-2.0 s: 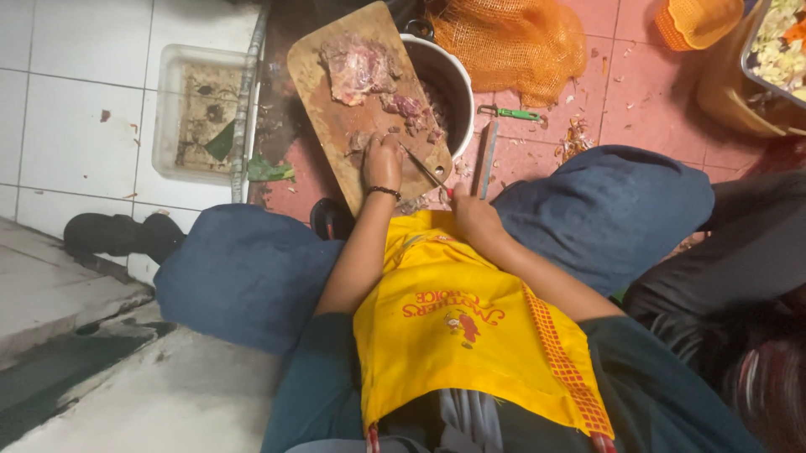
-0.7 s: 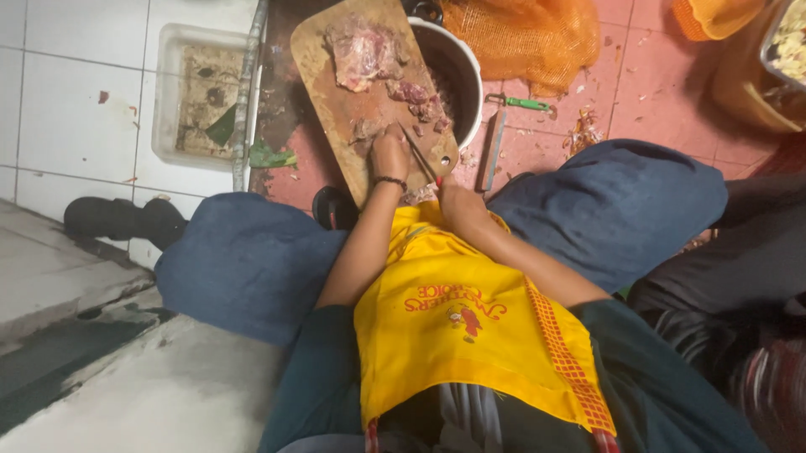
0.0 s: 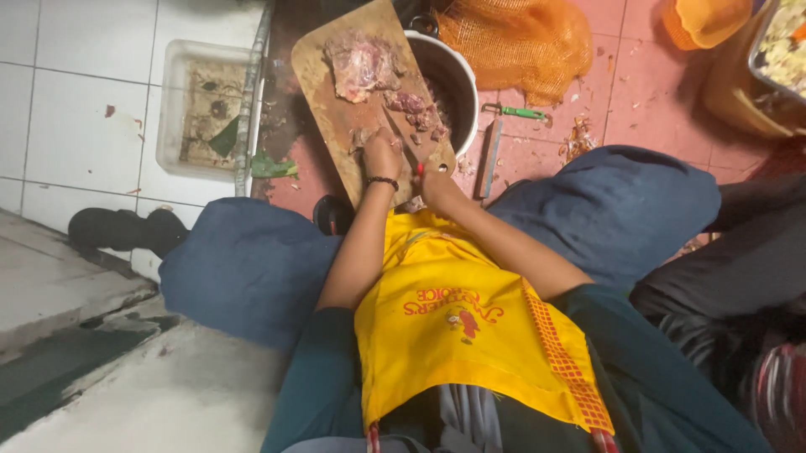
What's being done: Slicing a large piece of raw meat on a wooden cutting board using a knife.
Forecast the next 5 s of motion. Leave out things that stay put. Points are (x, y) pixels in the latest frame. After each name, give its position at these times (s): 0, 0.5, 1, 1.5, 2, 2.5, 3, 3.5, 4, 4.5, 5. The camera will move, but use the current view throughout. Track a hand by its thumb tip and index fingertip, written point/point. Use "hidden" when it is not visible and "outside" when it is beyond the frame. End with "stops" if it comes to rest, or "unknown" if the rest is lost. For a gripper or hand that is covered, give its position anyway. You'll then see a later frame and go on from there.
red-handled knife: (407, 147) (408, 149) (422, 165) (413, 159) (437, 166) (448, 162) (431, 179) (425, 169) (431, 176) (455, 151) (453, 147)
small strip of raw meat: (390, 136) (400, 162) (391, 144) (389, 135) (395, 144) (396, 125) (400, 145) (399, 138) hidden hidden hidden
pile of diced meat: (414, 109) (414, 109) (414, 109) (414, 109) (414, 109) (421, 113) (419, 120) (419, 120) (419, 120) (448, 122) (442, 113)
fatty slice of raw meat: hidden hidden hidden hidden hidden hidden hidden hidden (384, 104) (400, 118) (414, 144)
left hand: (395, 140)/(394, 140) (399, 164)/(404, 163) (394, 148)/(391, 146) (391, 141)/(392, 144) (392, 142)/(394, 142) (403, 137)/(403, 127) (403, 151)/(403, 149) (402, 147)/(401, 142) (391, 118)/(394, 113) (400, 111)/(401, 106) (417, 138)/(416, 135)
right hand: (422, 174)/(425, 177) (424, 179)/(436, 175) (442, 195)/(450, 189) (428, 192)/(436, 182) (458, 199)/(466, 194) (470, 197)/(478, 195) (454, 207)/(463, 206) (444, 197)/(446, 188) (454, 199)/(462, 196) (468, 183)/(479, 180) (465, 182)/(479, 178)

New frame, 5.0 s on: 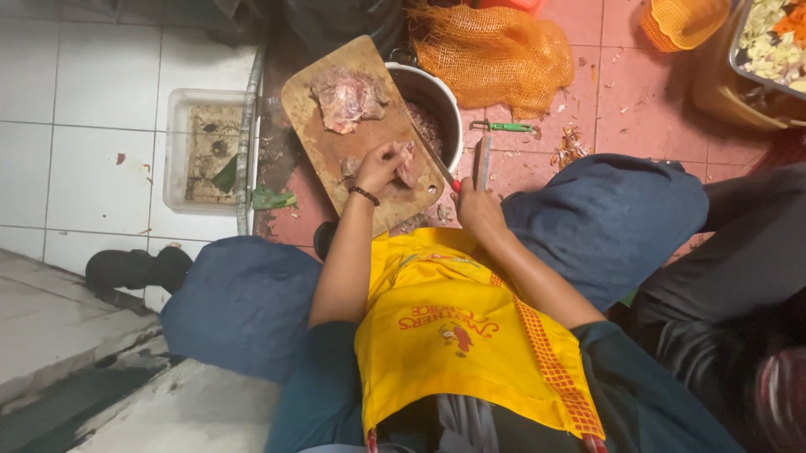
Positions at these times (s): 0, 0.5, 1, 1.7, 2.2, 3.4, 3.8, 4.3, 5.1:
red-handled knife: (438, 161) (436, 164) (426, 179) (420, 184) (444, 156) (394, 179) (396, 182) (400, 184) (436, 168)
fatty slice of raw meat: (403, 161) (392, 165) (394, 158) (382, 157) (403, 128) (392, 155) (398, 151) stops
purplish piece of raw meat: hidden hidden hidden hidden hidden hidden (362, 172) (336, 151) (371, 145)
left hand: (405, 156)/(404, 153) (391, 169)/(401, 167) (389, 157)/(382, 148) (366, 141)/(359, 138) (391, 130)/(390, 116) (377, 170)/(374, 169) (354, 156)/(356, 167) (320, 137)/(312, 134) (407, 151)/(394, 141)
right hand: (453, 194)/(466, 189) (451, 196)/(465, 192) (441, 205)/(451, 203) (438, 211)/(449, 208) (455, 192)/(469, 188) (419, 218)/(425, 202) (426, 215)/(430, 197) (431, 213)/(434, 200) (451, 198)/(463, 192)

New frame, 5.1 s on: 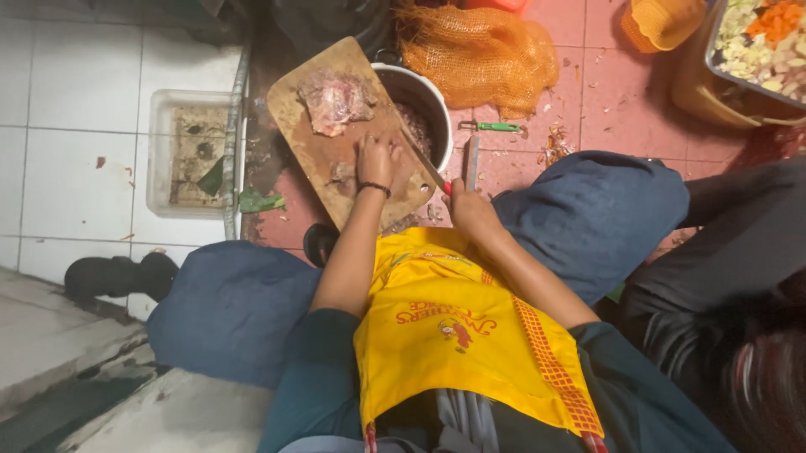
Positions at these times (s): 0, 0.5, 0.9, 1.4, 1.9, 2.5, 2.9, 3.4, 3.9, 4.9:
red-handled knife: (429, 166) (431, 173) (415, 154) (418, 165) (434, 150) (429, 163) (417, 156) stops
left hand: (400, 149)/(387, 139) (401, 161)/(400, 154) (399, 146)/(398, 140) (397, 146)/(396, 140) (406, 156)/(404, 154) (404, 151)/(401, 146) (404, 147)/(403, 146) (401, 145)/(403, 140) (400, 147)/(399, 145) (393, 154)/(395, 150)
right hand: (445, 196)/(457, 190) (451, 198)/(461, 195) (437, 180)/(439, 176) (443, 194)/(446, 189) (451, 179)/(460, 177) (449, 188)/(457, 184) (437, 182)/(445, 180) (441, 183)/(443, 179) (443, 189)/(446, 187) (444, 186)/(455, 183)

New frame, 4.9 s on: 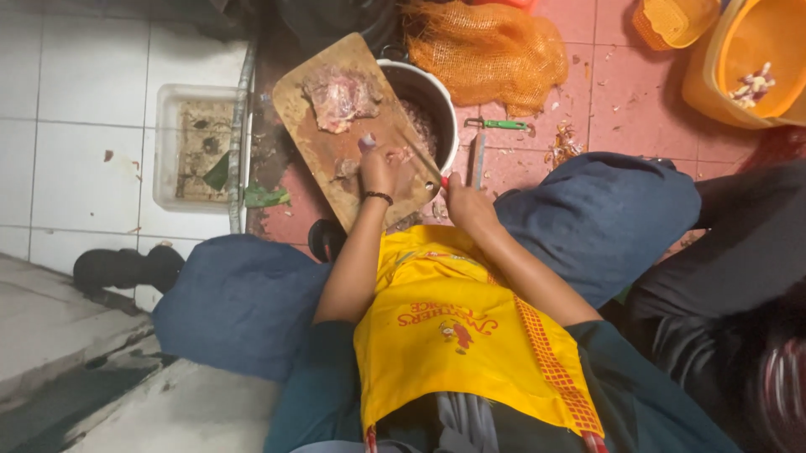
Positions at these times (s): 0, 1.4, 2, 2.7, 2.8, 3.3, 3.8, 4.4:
red-handled knife: (426, 160) (431, 170) (421, 157) (426, 178) (435, 160) (440, 155) (421, 155) (405, 175)
purplish piece of raw meat: (368, 142) (368, 142) (368, 142) (368, 142) (376, 152) (407, 132) (397, 159) (400, 153)
left hand: (397, 156)/(398, 152) (404, 151)/(407, 147) (404, 152)/(405, 148) (362, 130)/(364, 123) (375, 135)/(366, 133) (402, 140)/(399, 131) (389, 167)/(383, 163) (387, 167)/(381, 160)
right hand: (446, 189)/(458, 185) (446, 198)/(454, 193) (441, 183)/(444, 179) (448, 205)/(456, 202) (453, 191)/(464, 187) (457, 188)/(463, 182) (451, 195)/(440, 165) (443, 215)/(425, 182)

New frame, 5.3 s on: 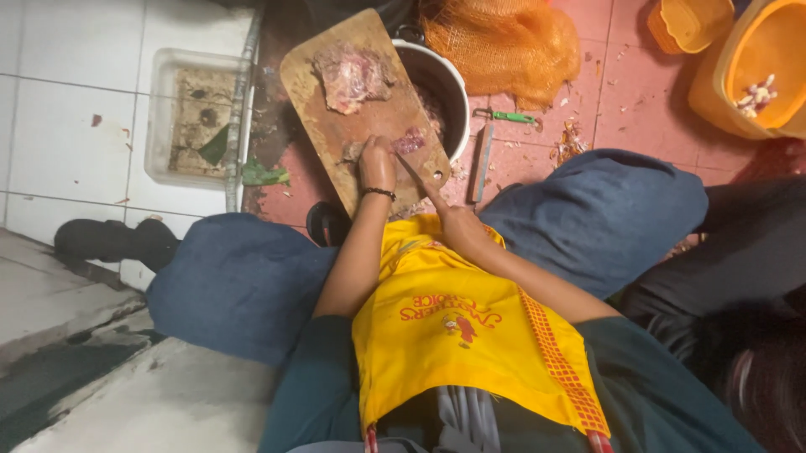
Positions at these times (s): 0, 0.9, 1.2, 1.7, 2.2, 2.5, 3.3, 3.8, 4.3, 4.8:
red-handled knife: (412, 171) (409, 172) (419, 158) (400, 172) (409, 181) (412, 172) (392, 157) (415, 155) (398, 144) (398, 141)
left hand: (389, 151)/(387, 146) (377, 147)/(370, 150) (376, 164)/(379, 163) (377, 154)/(379, 157) (383, 153)/(380, 153) (392, 159)/(389, 156) (395, 159)/(388, 157) (382, 150)/(385, 143) (392, 141)/(390, 140) (396, 143)/(394, 143)
right hand: (438, 233)/(430, 182) (440, 228)/(434, 185) (457, 214)/(446, 177) (430, 212)/(413, 174) (447, 237)/(437, 191) (447, 214)/(433, 177) (432, 202)/(410, 164) (450, 209)/(439, 170) (435, 192)/(416, 151) (436, 188)/(415, 150)

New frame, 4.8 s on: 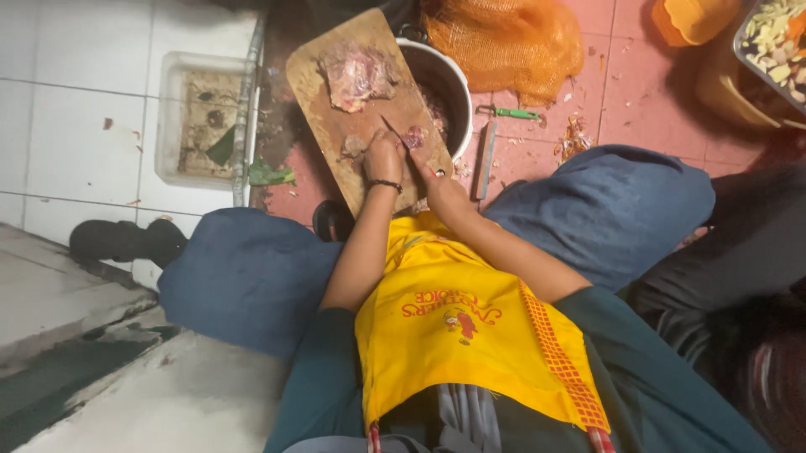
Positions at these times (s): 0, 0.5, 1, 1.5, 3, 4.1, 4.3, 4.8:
red-handled knife: (401, 141) (425, 175) (462, 142) (463, 140) (422, 167) (404, 158) (416, 174) (424, 150)
purplish piece of raw meat: (412, 138) (418, 144) (447, 119) hidden hidden hidden hidden hidden
left hand: (398, 143)/(396, 143) (417, 120)/(417, 111) (442, 112)/(445, 109) (420, 138)/(419, 131) (396, 149)/(392, 139) (391, 149)/(391, 149) (395, 151)/(392, 152) (405, 161)/(395, 153)
right hand: (439, 188)/(417, 150) (459, 221)/(445, 180) (481, 191)/(475, 155) (485, 185)/(477, 152) (461, 213)/(437, 176) (442, 204)/(423, 166) (451, 221)/(435, 180) (455, 203)/(443, 164)

